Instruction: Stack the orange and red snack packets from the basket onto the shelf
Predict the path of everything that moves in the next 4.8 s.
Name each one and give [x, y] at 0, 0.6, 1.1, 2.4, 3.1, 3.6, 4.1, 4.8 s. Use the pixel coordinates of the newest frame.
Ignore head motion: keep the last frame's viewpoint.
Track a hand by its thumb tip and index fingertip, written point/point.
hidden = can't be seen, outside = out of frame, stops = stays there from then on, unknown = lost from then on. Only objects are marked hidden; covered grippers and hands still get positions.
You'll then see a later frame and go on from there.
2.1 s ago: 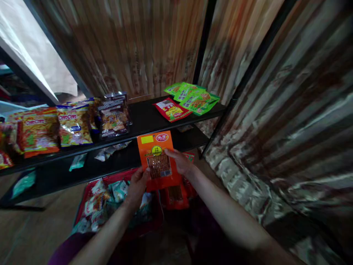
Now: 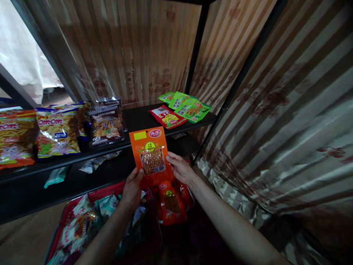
orange snack stick packet: [151, 157] [152, 158] [156, 154] [156, 151] [158, 154] [149, 165] [148, 169] [153, 167]
left hand: [146, 169]/[147, 163] [145, 169]/[147, 164] [143, 169]/[146, 167] [142, 172]/[140, 174] [139, 183]/[140, 184] [136, 182]/[144, 186] [134, 176]/[138, 173] [142, 169]/[143, 170]
right hand: [165, 158]/[161, 153] [164, 158]/[161, 155] [167, 157]/[166, 151] [168, 159]/[167, 153] [170, 157]/[168, 155] [161, 164]/[159, 161] [159, 165]/[158, 161] [165, 164]/[163, 160]

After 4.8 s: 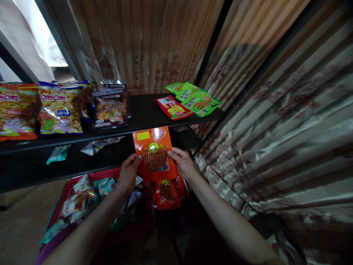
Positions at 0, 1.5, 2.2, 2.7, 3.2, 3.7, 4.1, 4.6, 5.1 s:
orange snack stick packet: [155, 155] [145, 146] [159, 143] [156, 145] [157, 141] [153, 152] [150, 154] [156, 144] [155, 139]
left hand: [144, 155]/[144, 157] [142, 157]/[145, 154] [142, 160]/[143, 152] [147, 160]/[147, 157] [148, 158]/[148, 156] [140, 148]/[142, 146] [136, 146]/[140, 147] [148, 156]/[151, 154] [146, 147]/[148, 147]
right hand: [168, 152]/[165, 149] [163, 154]/[166, 141] [162, 161]/[159, 155] [164, 158]/[162, 156] [168, 151]/[164, 144] [167, 153]/[162, 149] [165, 154]/[160, 150] [170, 147]/[165, 143] [169, 148]/[164, 141]

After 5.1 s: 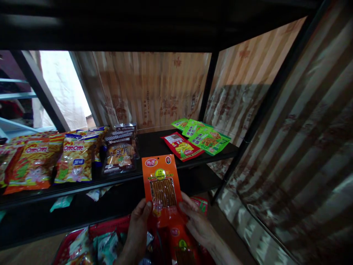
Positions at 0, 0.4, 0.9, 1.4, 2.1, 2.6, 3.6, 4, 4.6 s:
orange snack stick packet: [162, 190] [161, 189] [157, 187] [158, 184] [168, 181] [171, 186] [169, 177] [165, 176] [166, 173]
right hand: [179, 205]/[173, 192] [175, 205]/[170, 193] [172, 199]/[166, 191] [171, 199]/[167, 192] [185, 202]/[179, 192] [190, 211]/[181, 197] [184, 189]/[180, 186] [180, 185]/[176, 184] [180, 182]/[177, 181]

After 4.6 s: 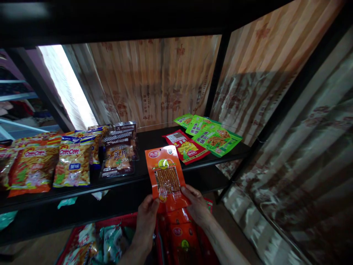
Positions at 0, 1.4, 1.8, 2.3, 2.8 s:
orange snack stick packet: [167, 177] [164, 188] [166, 201] [166, 223] [166, 215]
left hand: [161, 198]/[162, 198] [155, 219]/[157, 214] [155, 240]/[157, 231] outside/[155, 261] outside/[156, 256]
right hand: [182, 189]/[179, 186] [180, 205]/[178, 198] [185, 220]/[183, 213] [194, 234]/[186, 223] [188, 222]/[183, 217]

